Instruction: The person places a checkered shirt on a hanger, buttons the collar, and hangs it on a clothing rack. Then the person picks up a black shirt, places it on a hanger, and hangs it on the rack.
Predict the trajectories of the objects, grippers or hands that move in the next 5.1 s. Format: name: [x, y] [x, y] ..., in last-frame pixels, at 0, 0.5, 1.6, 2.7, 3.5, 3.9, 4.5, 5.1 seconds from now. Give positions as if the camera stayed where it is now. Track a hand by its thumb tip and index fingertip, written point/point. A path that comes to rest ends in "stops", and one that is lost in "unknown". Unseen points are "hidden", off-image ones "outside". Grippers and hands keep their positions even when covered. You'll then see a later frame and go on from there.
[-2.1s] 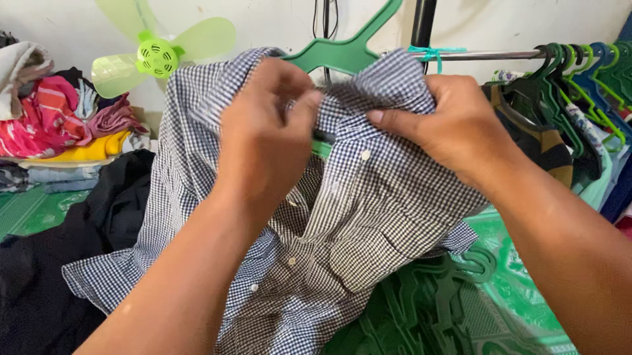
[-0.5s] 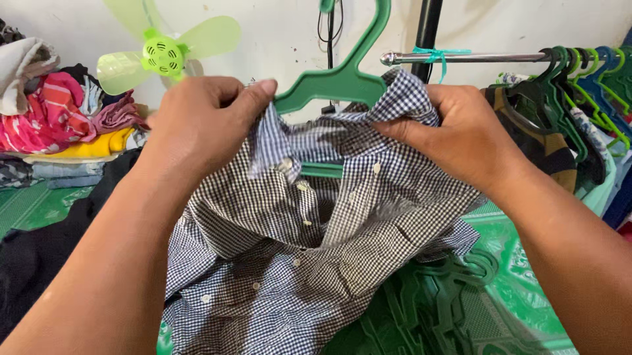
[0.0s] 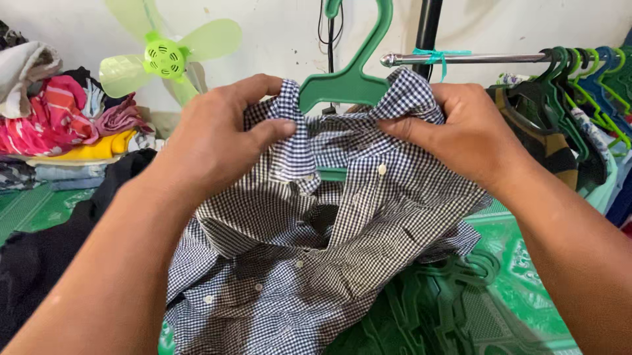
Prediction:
blue-and-white checkered shirt: [316, 247] [317, 251] [314, 243] [351, 205] [358, 196] [361, 202] [367, 204] [362, 209]
green plastic hanger: [344, 87] [347, 97] [375, 90] [474, 42] [513, 46] [507, 47] [496, 51] [500, 49]
left hand: [288, 132]/[272, 89] [290, 130]/[275, 116] [283, 144]/[254, 80] [182, 265]/[188, 277] [173, 242]/[174, 244] [195, 245]/[190, 258] [218, 287]/[190, 290] [176, 268]/[162, 264]
right hand: [391, 126]/[388, 118] [378, 152]/[378, 126] [390, 121]/[384, 101] [477, 73]/[482, 57] [513, 75]/[522, 65] [508, 78]/[519, 67] [491, 81]/[500, 73] [499, 78]/[507, 69]

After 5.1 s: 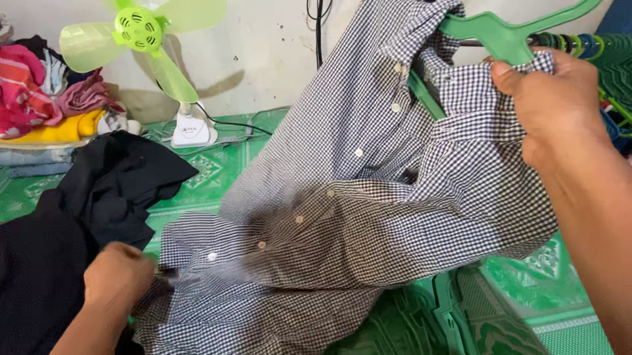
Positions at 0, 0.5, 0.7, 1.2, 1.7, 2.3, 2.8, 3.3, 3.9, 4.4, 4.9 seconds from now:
blue-and-white checkered shirt: [351, 202] [349, 200] [342, 195] [347, 212] [352, 213] [352, 214] [346, 216] [350, 245] [358, 225] [359, 241] [322, 257]
green plastic hanger: [499, 35] [489, 41] [496, 37] [474, 41] [478, 46] [475, 49] [465, 48] [411, 97] [384, 5] [318, 7] [153, 95]
left hand: [148, 268]/[132, 264] [146, 233]/[136, 236] [129, 249]/[117, 253] [148, 251]/[145, 249] [234, 267]/[238, 267] [189, 262]/[181, 262] [143, 205]/[118, 188] [299, 127]/[292, 95] [250, 51]/[242, 39] [196, 82]/[185, 77] [69, 213]/[65, 212]
right hand: [496, 66]/[504, 56] [486, 72]/[491, 60] [493, 67]/[499, 57] [478, 75]/[483, 53] [479, 79]/[483, 59] [477, 83]/[480, 65] [468, 84]/[467, 65] [429, 130]/[422, 108] [491, 158]/[480, 142] [450, 207]/[432, 183] [416, 230]/[397, 205]

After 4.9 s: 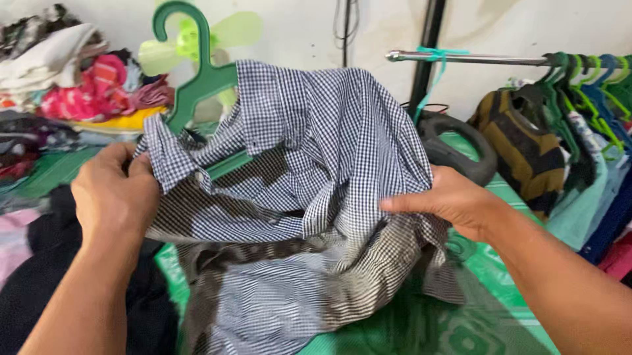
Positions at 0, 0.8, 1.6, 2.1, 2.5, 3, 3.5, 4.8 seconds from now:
blue-and-white checkered shirt: [311, 217] [218, 174] [255, 262] [345, 267] outside outside outside outside
green plastic hanger: [205, 84] [58, 47] [65, 53] [171, 15] [530, 20] outside outside outside
left hand: [143, 155]/[141, 156] outside [24, 165]/[32, 169] [92, 144]/[102, 151] [334, 147]/[328, 158] outside outside [343, 279]/[322, 291]
right hand: [392, 205]/[384, 187] [314, 207]/[340, 194] [467, 247]/[390, 250] [621, 327]/[599, 304] outside outside outside outside

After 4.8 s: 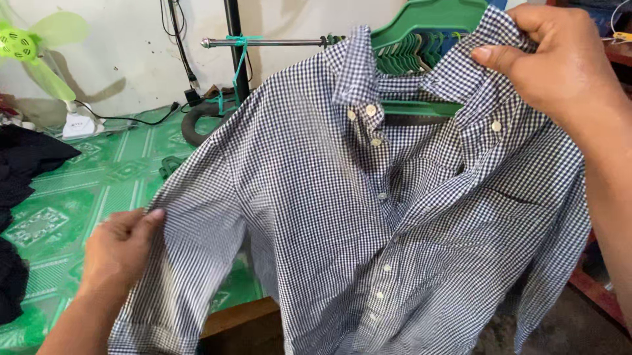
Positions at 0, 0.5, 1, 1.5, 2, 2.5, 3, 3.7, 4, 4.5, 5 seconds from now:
blue-and-white checkered shirt: [380, 227] [357, 237] [329, 235] [306, 234] [289, 225] [295, 224] [286, 210] [280, 195] [270, 200] [269, 213] [276, 248]
green plastic hanger: [434, 17] [372, 49] [334, 48] [316, 51] [283, 49] [290, 52] [247, 47] [219, 11] [217, 9] [228, 62] [240, 152]
left hand: [158, 213]/[149, 230] [187, 170]/[182, 156] [257, 110]/[242, 108] [253, 102]/[230, 112] [235, 92]/[215, 116] [228, 93]/[222, 112] [193, 83]/[191, 95] [173, 60]/[171, 79] [172, 52]/[164, 77] [191, 97]/[181, 107] [208, 176]/[195, 176]
right hand: [480, 51]/[502, 51] [418, 82]/[423, 66] [390, 79]/[403, 60] [362, 114]/[381, 115] [360, 99]/[370, 70] [376, 97]/[399, 62] [420, 143]/[434, 134] [384, 111]/[393, 85] [284, 171]/[312, 141] [308, 187]/[313, 176] [293, 210]/[298, 213]

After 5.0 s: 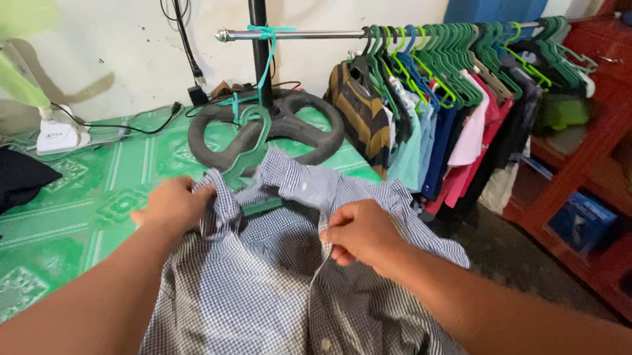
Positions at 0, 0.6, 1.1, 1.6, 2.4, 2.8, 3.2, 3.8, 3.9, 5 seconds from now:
blue-and-white checkered shirt: [301, 276] [289, 276] [286, 282] [287, 284] [284, 279] [286, 279] [288, 278] [289, 277] [290, 282] [288, 276]
green plastic hanger: [249, 161] [230, 195] stops
left hand: [211, 190]/[194, 189] [269, 282]/[257, 274] [254, 290]/[244, 283] [264, 247]/[264, 249] [272, 239]/[258, 233] [271, 240]/[269, 234] [276, 236]/[276, 247] [277, 241]/[280, 246] [289, 241]/[290, 251] [264, 261]/[264, 267]
right hand: [324, 233]/[328, 236] [293, 244]/[291, 241] [291, 239]/[290, 237] [292, 232]/[291, 233] [290, 229]/[288, 232] [291, 227]/[290, 231] [291, 229]/[293, 233] [300, 229]/[299, 235] stops

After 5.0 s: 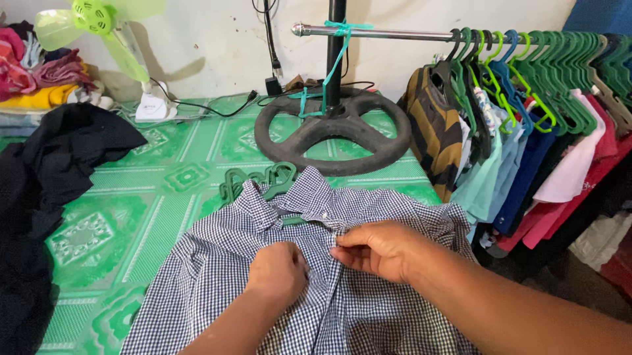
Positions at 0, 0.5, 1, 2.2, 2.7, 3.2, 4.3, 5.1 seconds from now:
left hand: [300, 260]/[299, 266] [313, 244]/[305, 235] [312, 239]/[301, 221] [313, 234]/[302, 230] [308, 237]/[298, 231] [306, 238]/[289, 227] [295, 241]/[291, 229] [287, 252]/[286, 252]
right hand: [341, 235]/[339, 240] [330, 234]/[328, 240] [335, 229]/[332, 238] [321, 239]/[324, 243] [324, 238]/[316, 236] [323, 240]/[316, 236] [315, 255]/[317, 248] [332, 249]/[329, 242]

